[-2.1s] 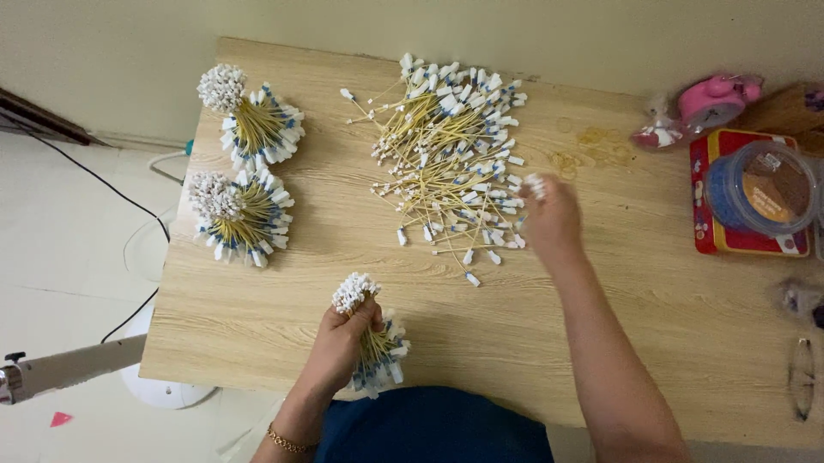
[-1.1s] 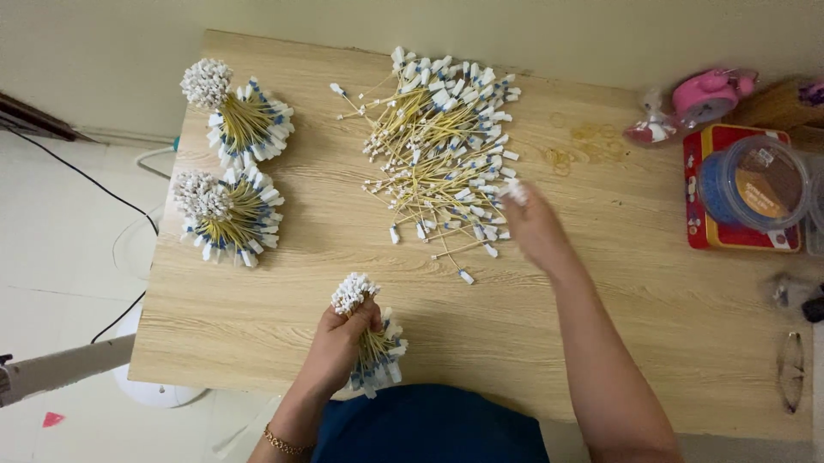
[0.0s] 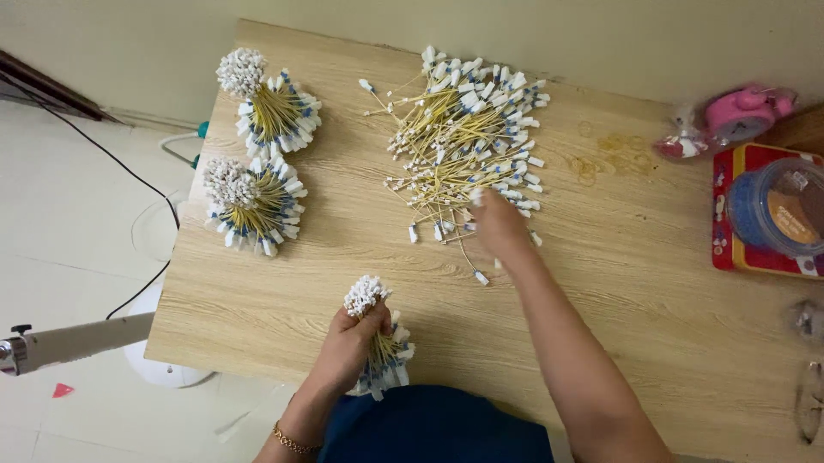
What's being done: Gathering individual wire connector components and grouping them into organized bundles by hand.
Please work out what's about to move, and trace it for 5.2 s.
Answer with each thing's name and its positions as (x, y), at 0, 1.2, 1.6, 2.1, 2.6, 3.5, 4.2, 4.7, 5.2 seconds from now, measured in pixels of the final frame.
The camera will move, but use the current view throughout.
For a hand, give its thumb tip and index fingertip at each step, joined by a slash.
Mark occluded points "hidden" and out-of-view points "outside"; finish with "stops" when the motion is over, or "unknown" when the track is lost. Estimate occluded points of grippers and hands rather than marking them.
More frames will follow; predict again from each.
large bundle of yellow wires with white connectors: (379, 333) (383, 338) (377, 338) (379, 336) (380, 337) (374, 334) (408, 292) (385, 295) (357, 326)
small bunch of yellow connector wires: (487, 210) (480, 232) (437, 195) (523, 194) (513, 198) (470, 192) (449, 268) (421, 270) hidden
left hand: (380, 309)/(390, 322) (385, 312)/(394, 321) (378, 312)/(386, 319) (378, 312)/(387, 321) (382, 311)/(392, 322) (375, 306)/(385, 318) (425, 298)/(435, 279) (405, 297)/(416, 274) (351, 293)/(363, 290)
right hand: (477, 207)/(479, 216) (467, 224)/(476, 234) (436, 199)/(435, 196) (520, 198)/(533, 202) (510, 199)/(519, 204) (476, 196)/(477, 187) (434, 259)/(402, 233) (404, 261)/(419, 221) (457, 197)/(449, 192)

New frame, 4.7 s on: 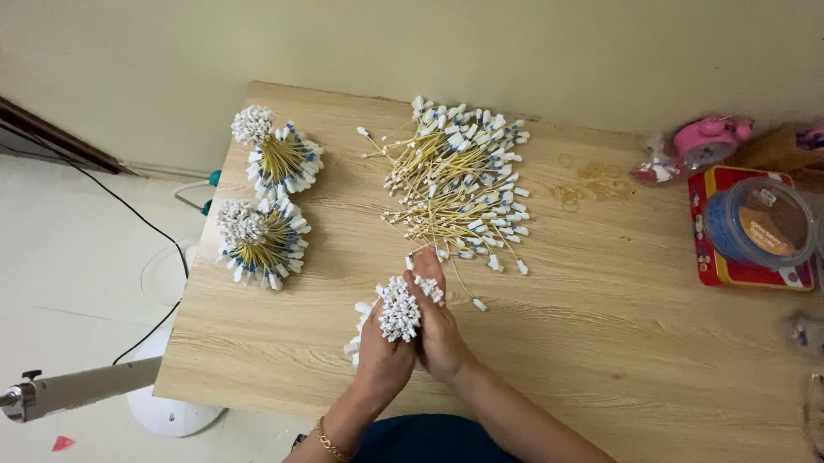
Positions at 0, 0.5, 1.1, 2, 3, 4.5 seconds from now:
large bundle of yellow wires with white connectors: (394, 318) (367, 351) (377, 350) (391, 328) (370, 346) (384, 353)
small bunch of yellow connector wires: hidden hidden hidden hidden (458, 211) (459, 281)
left hand: (413, 319)/(423, 297) (361, 319)/(372, 316) (372, 320)/(384, 321) (399, 336)/(409, 308) (379, 336)/(389, 337) (389, 341)/(400, 351)
right hand: (411, 285)/(424, 248) (458, 225)/(451, 220) (435, 215)/(437, 226) (411, 311)/(401, 296) (457, 214)/(456, 203) (453, 275)/(446, 271)

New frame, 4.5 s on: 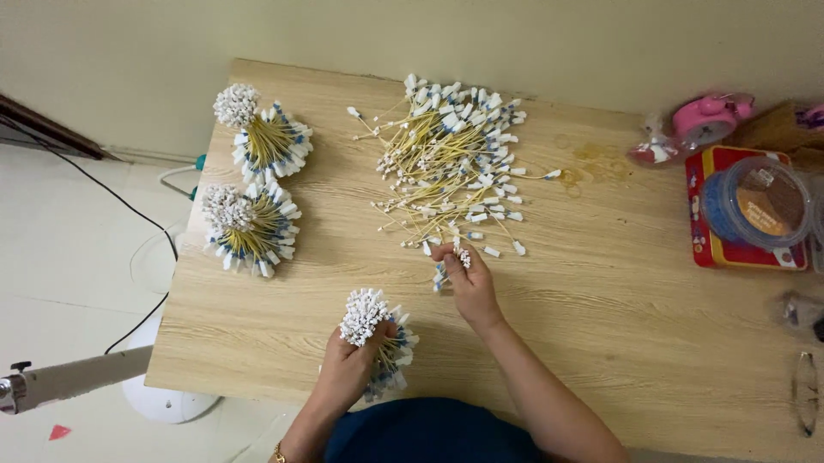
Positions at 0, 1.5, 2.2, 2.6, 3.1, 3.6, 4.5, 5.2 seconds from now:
large bundle of yellow wires with white connectors: (377, 338) (388, 318) (352, 316) (369, 338) (371, 339) (369, 341) (363, 351) (369, 355)
small bunch of yellow connector wires: (452, 264) (428, 280) hidden hidden hidden hidden hidden hidden
small bunch of yellow connector wires: hidden hidden hidden hidden (461, 202) (452, 224) (453, 284) (502, 258)
left hand: (382, 326)/(393, 335) (405, 331)/(407, 301) (352, 298)/(361, 293) (369, 322)/(378, 323) (373, 321)/(381, 317) (372, 316)/(378, 307) (373, 315)/(376, 332) (376, 320)/(381, 337)
right hand: (446, 257)/(438, 254) (412, 280)/(417, 235) (414, 296)/(399, 243) (443, 235)/(437, 205) (463, 199)/(461, 197) (446, 211)/(428, 202) (455, 268)/(443, 268) (486, 259)/(476, 259)

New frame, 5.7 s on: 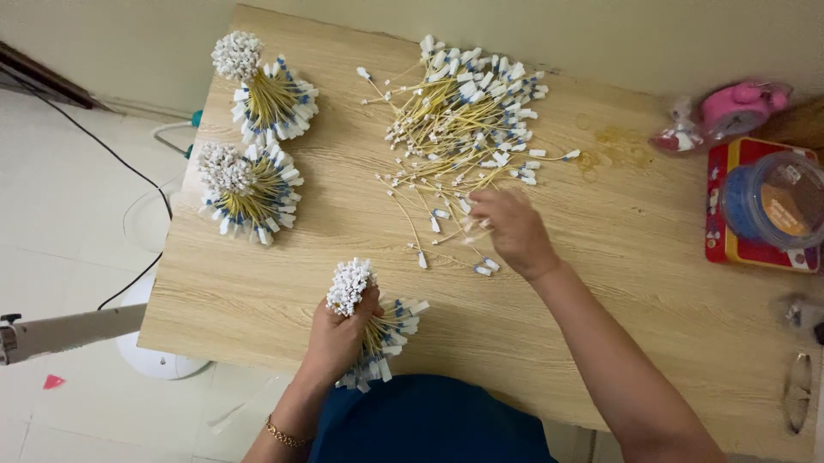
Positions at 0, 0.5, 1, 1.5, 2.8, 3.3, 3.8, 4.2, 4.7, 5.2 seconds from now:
large bundle of yellow wires with white connectors: (367, 323) (367, 324) (365, 324) (363, 326) (366, 321) (366, 325) (372, 327) (376, 326) (382, 321) (400, 303)
small bunch of yellow connector wires: (496, 216) (484, 237) (475, 260) (470, 225) (472, 225) (509, 169) (526, 179) (460, 259) (456, 246) (437, 275)
left hand: (377, 290)/(376, 303) (375, 291)/(376, 304) (370, 292)/(371, 302) (368, 293)/(369, 303) (369, 296)/(374, 294) (369, 298)/(375, 297) (376, 298)/(381, 296) (382, 300)/(388, 297) (393, 304)/(395, 296) (418, 302)/(427, 279)
right hand: (485, 212)/(473, 218) (462, 234)/(461, 231) (449, 264)/(454, 261) (479, 227)/(479, 231) (469, 210)/(469, 203) (490, 170)/(487, 178) (526, 156)/(505, 171) (463, 248)/(454, 242) (457, 231)/(444, 228) (423, 262)/(401, 243)

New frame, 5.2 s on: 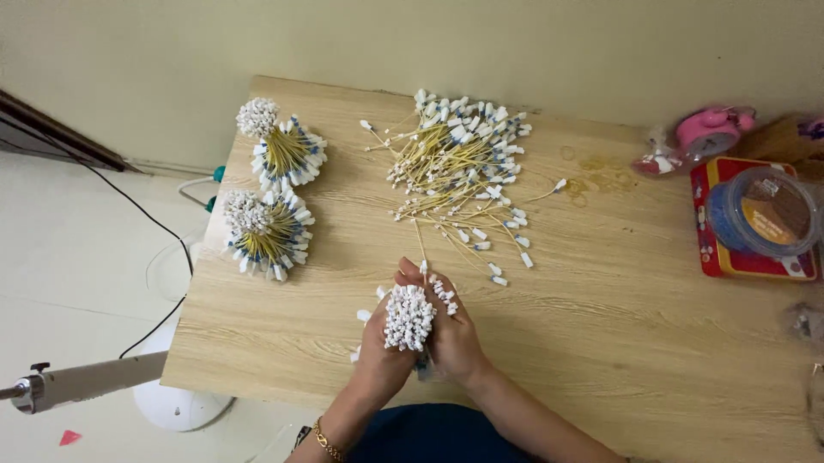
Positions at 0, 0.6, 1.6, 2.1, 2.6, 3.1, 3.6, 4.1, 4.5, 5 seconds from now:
large bundle of yellow wires with white connectors: (408, 327) (402, 341) (373, 329) (375, 337) (375, 340) (379, 322) (375, 339) (371, 340) (380, 335) (395, 337)
left hand: (425, 325)/(433, 303) (413, 313)/(421, 307) (365, 294)/(377, 293) (372, 304)/(382, 305) (371, 309)/(380, 306) (389, 295)/(396, 284) (377, 309)/(385, 308) (373, 312)/(381, 312) (381, 310)/(388, 311) (406, 307)/(409, 324)
right hand: (429, 286)/(407, 270) (381, 316)/(372, 266) (509, 193)/(507, 204) (480, 213)/(485, 199) (506, 213)/(503, 202) (438, 291)/(446, 305) (471, 215)/(479, 227) (463, 216)/(473, 213) (467, 245)/(458, 248) (427, 298)/(417, 306)

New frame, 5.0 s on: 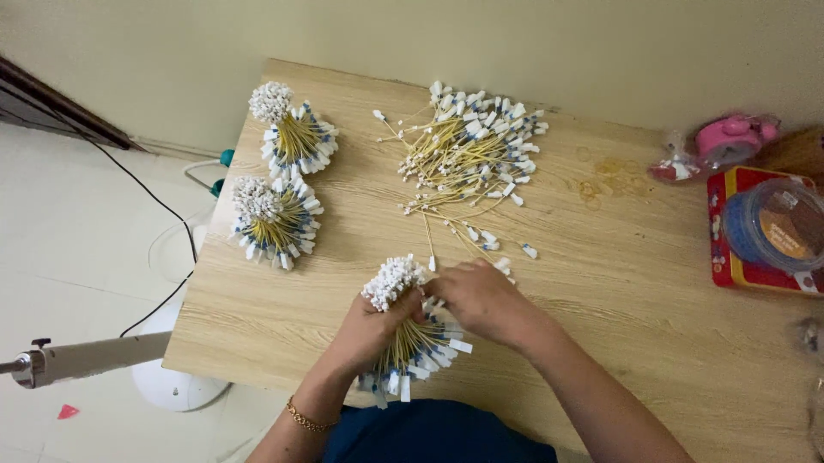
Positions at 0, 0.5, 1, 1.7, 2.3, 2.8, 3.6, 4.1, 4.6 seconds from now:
large bundle of yellow wires with white connectors: (406, 324) (395, 342) (374, 351) (360, 354) (333, 352) (354, 348) (365, 345) (373, 343) (411, 311)
small bunch of yellow connector wires: hidden hidden hidden hidden (400, 280) (456, 213) (495, 239) (460, 276) (452, 278)
left hand: (419, 295)/(420, 312) (405, 323)/(406, 327) (382, 326)/(388, 326) (378, 345)/(372, 327) (337, 323)/(340, 319) (362, 320)/(364, 316) (373, 321)/(376, 314) (386, 319)/(386, 311) (435, 304)/(433, 302)
right hand: (439, 288)/(427, 297) (420, 317)/(426, 320) (410, 338)/(410, 344) (398, 347)/(384, 332) (407, 285)/(405, 284) (442, 219)/(455, 213) (491, 223)/(482, 227) (454, 276)/(446, 272) (439, 272)/(419, 261)

